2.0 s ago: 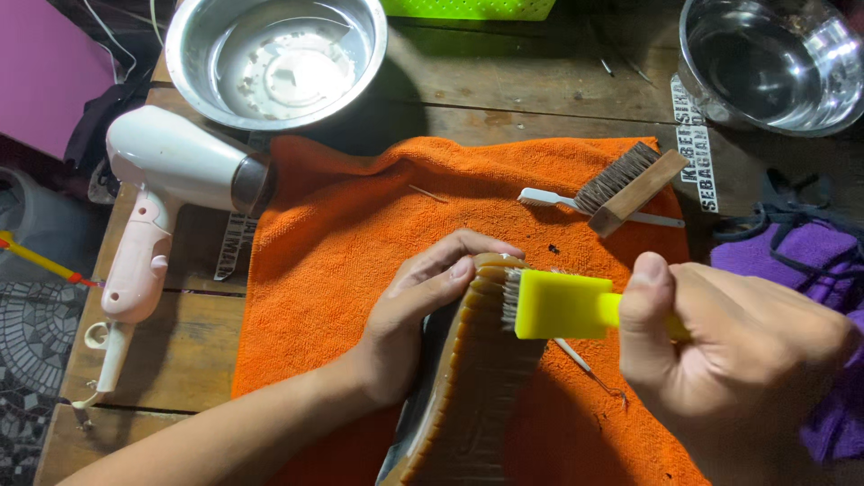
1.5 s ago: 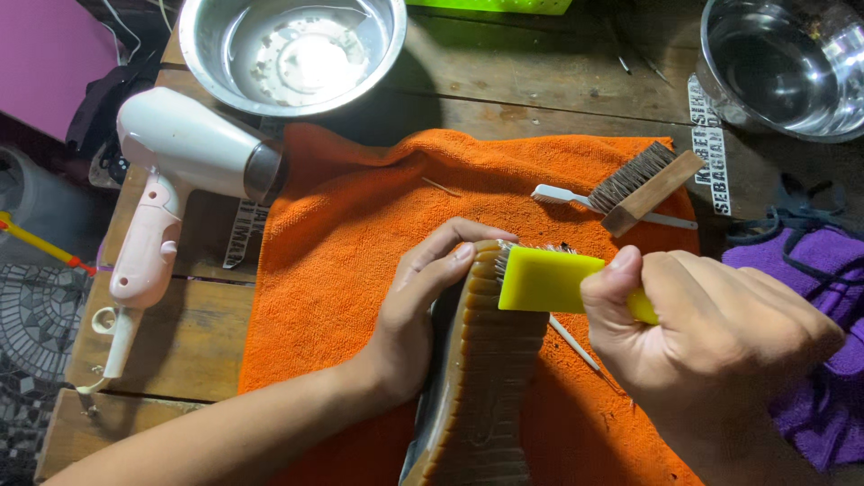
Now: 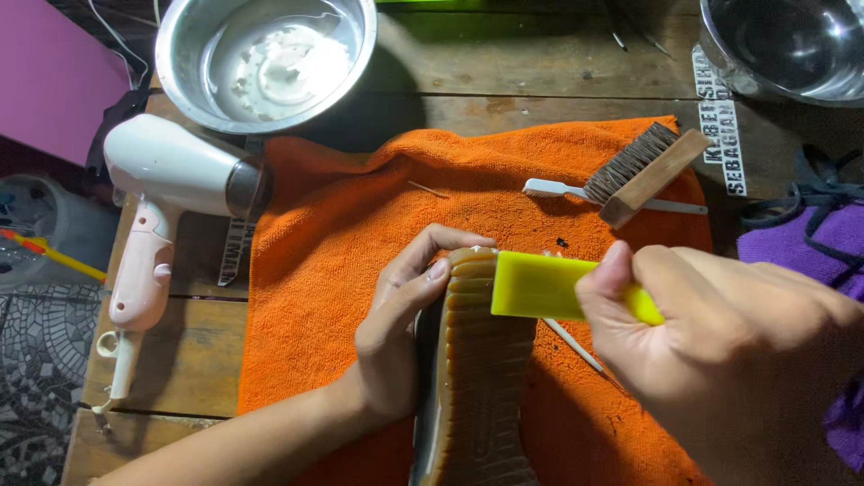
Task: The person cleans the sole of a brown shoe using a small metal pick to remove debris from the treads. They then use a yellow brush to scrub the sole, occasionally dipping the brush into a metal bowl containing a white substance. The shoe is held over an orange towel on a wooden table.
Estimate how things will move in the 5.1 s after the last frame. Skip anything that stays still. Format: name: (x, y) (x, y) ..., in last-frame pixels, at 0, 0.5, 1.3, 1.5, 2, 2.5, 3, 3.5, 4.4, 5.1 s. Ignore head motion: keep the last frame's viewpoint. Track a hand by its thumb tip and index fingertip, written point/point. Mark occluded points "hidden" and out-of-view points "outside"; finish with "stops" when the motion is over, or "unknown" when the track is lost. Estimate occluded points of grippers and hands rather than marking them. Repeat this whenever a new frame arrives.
shoe with brown rubber sole: (475, 371) (467, 381) (440, 321) (452, 306) (463, 318) (460, 322) (454, 341) (459, 377) (495, 340) (495, 351)
yellow scrub brush: (574, 290) (691, 228) (298, 22) (286, 32) (300, 46) (298, 25) (324, 3) (556, 74) (603, 285) (610, 291)
left hand: (444, 267)/(484, 255) (429, 286)/(493, 273) (388, 209)/(463, 215) (396, 213)/(475, 222) (417, 224)/(489, 232) (415, 229)/(489, 233) (411, 252)/(488, 240) (428, 279)/(507, 256) (469, 243)/(519, 233) (466, 243)/(512, 246)
right hand: (640, 242)/(674, 334) (723, 183)/(739, 276) (339, 21)/outside (310, 34)/(302, 11) (310, 46)/(314, 34) (330, 27)/(320, 2) (352, 13)/outside (596, 109)/(591, 60) (702, 245)/(715, 330) (707, 263)/(696, 324)

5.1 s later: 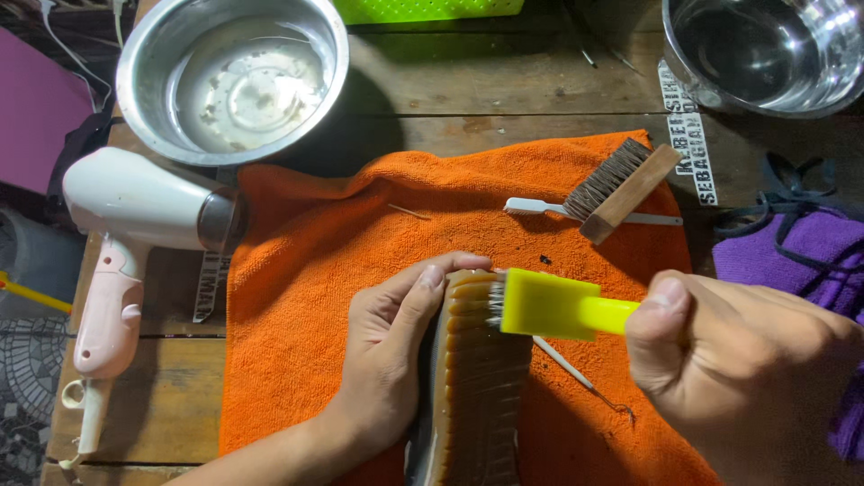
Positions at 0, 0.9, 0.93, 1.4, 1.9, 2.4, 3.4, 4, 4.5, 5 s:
shoe with brown rubber sole: (473, 382) (474, 391) (475, 392) (478, 389) (483, 395) (482, 395) (482, 405) (482, 396) (480, 390) (486, 389)
yellow scrub brush: (583, 309) (563, 312) (566, 316) (584, 317) (607, 316) (597, 312) (598, 309) (615, 315) (577, 323) (607, 305)
left hand: (436, 272)/(484, 270) (439, 277)/(482, 273) (437, 278)/(481, 274) (440, 278)/(482, 275) (447, 281)/(488, 279) (448, 278)/(489, 279) (449, 280)/(498, 276) (448, 280)/(496, 274) (445, 279)/(492, 272) (452, 280)/(502, 278)
right hand: (673, 279)/(667, 338) (654, 288)/(669, 358) (657, 287)/(674, 362) (665, 288)/(681, 356) (682, 283)/(684, 340) (674, 278)/(691, 350) (651, 271)/(678, 335) (663, 292)/(684, 342) (648, 299)/(673, 368) (647, 278)/(686, 348)

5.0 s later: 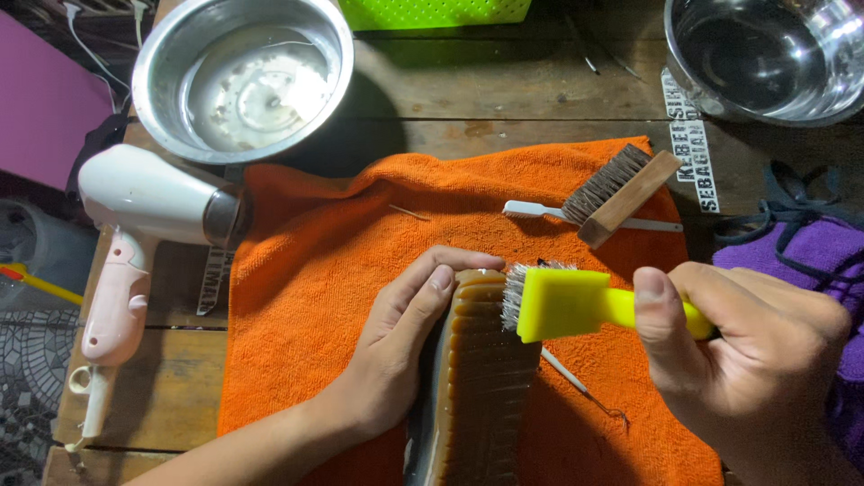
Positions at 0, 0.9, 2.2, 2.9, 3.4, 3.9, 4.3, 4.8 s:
shoe with brown rubber sole: (477, 383) (468, 391) (458, 396) (457, 398) (455, 397) (465, 387) (471, 385) (471, 382)
yellow scrub brush: (603, 304) (639, 329) (638, 299) stops
metal pick with white handle: (566, 373) (566, 373) (566, 373) (610, 350) (640, 327) (593, 354) (555, 336) (556, 353)
left hand: (446, 275)/(498, 275) (440, 284)/(495, 295) (424, 285)/(492, 294) (419, 291)/(490, 299) (420, 284)/(494, 295) (435, 279)/(504, 288) stops
right hand: (642, 277)/(682, 350) (682, 295)/(700, 336) (575, 388)/(613, 380) (651, 385)/(673, 397) (693, 349)/(645, 297) (636, 353)/(611, 331) (612, 358)/(578, 311) (628, 365)/(559, 317)

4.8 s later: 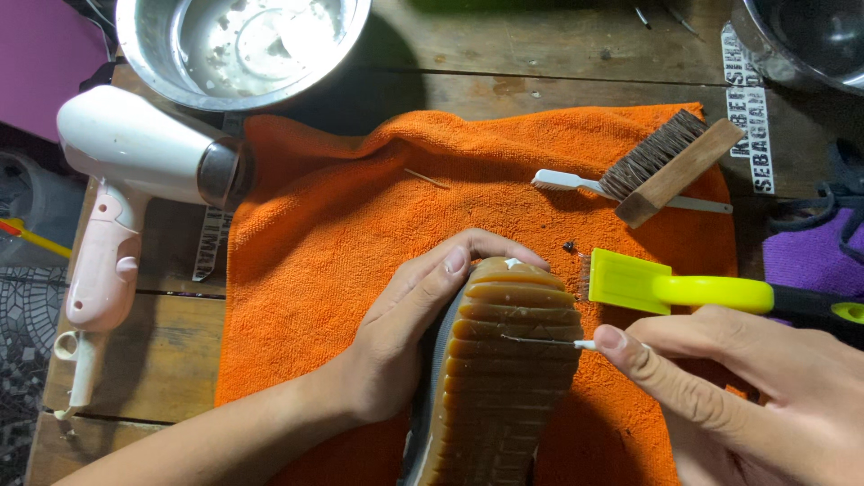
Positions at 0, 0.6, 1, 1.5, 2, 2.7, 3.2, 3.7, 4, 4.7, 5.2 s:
metal pick with white handle: (591, 344) (580, 330) (625, 338) (582, 342) (626, 354) (629, 354) (610, 368) (608, 363) (607, 363) (619, 365) (626, 365)
right hand: (660, 359)/(588, 303) (670, 347)/(595, 315) (678, 396)/(626, 323) (662, 382)/(603, 329) (649, 385)/(636, 336) (678, 375)/(652, 352) (669, 386)/(631, 394) (637, 358)/(619, 375) (632, 344)/(628, 384) (596, 333)/(610, 374) (644, 348)/(644, 369)

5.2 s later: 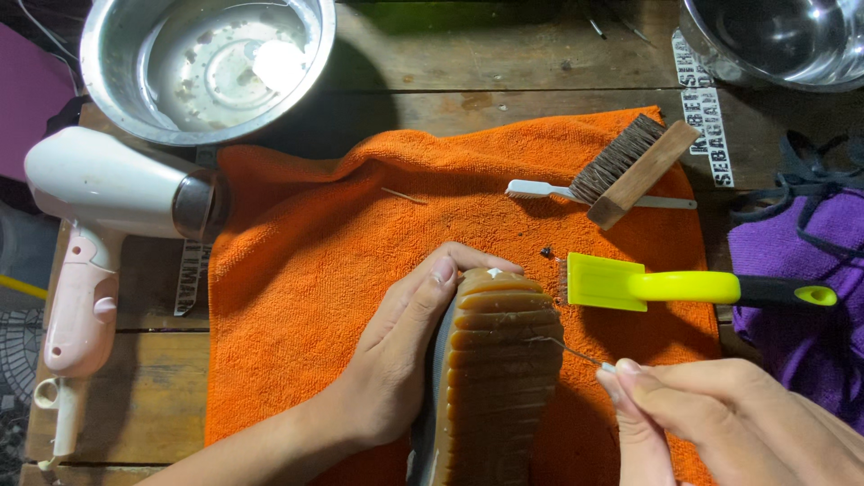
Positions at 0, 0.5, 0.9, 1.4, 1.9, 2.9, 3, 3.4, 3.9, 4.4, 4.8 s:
shoe with brown rubber sole: (490, 378) (485, 382) (487, 384) (486, 389) (487, 397) (490, 390) (491, 390) (487, 389) (491, 392) (486, 400) (486, 415)
metal pick with white handle: (603, 366) (587, 359) (589, 356) (600, 351) (564, 353) (559, 315) (554, 316) (586, 334) (574, 325) (605, 318) (607, 349)
left hand: (445, 265)/(511, 279) (444, 263)/(512, 283) (445, 264)/(516, 287) (445, 264)/(521, 288) (451, 267)/(529, 289) (449, 264)/(527, 288) stops
right hand: (619, 348)/(621, 369) (608, 339)/(608, 370) (605, 344)/(610, 357) (599, 333)/(618, 350) (566, 336)/(586, 351) (585, 307)/(566, 306) (580, 306)/(560, 305) (618, 322)/(595, 323) (598, 321)/(581, 315) (626, 317)/(620, 320) (619, 332)/(625, 349)

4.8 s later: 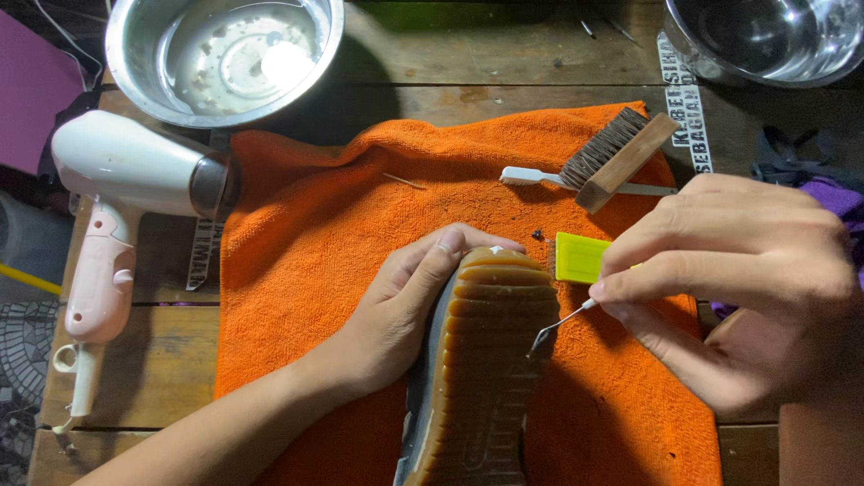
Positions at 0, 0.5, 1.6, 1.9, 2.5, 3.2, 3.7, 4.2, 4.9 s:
shoe with brown rubber sole: (481, 369) (465, 384) (463, 374) (464, 370) (468, 369) (469, 367) (472, 359) (462, 356) (465, 360)
metal pick with white handle: (589, 304) (621, 290) (580, 322) (594, 308) (585, 314) (613, 293) (574, 314) (576, 330) (571, 301)
left hand: (455, 238)/(517, 254) (437, 242)/(499, 259) (431, 243)/(499, 257) (433, 243)/(500, 257) (440, 241)/(501, 257) (442, 239)/(505, 256) (442, 235)/(507, 250) (435, 230)/(500, 249) (436, 231)/(504, 253)
right hand: (599, 287)/(605, 304) (660, 287)/(656, 297) (612, 325)/(627, 331) (615, 305)/(647, 318) (608, 314)/(623, 316) (630, 289)/(636, 294) (618, 312)/(582, 293) (642, 347)/(591, 322) (603, 290)/(586, 288)

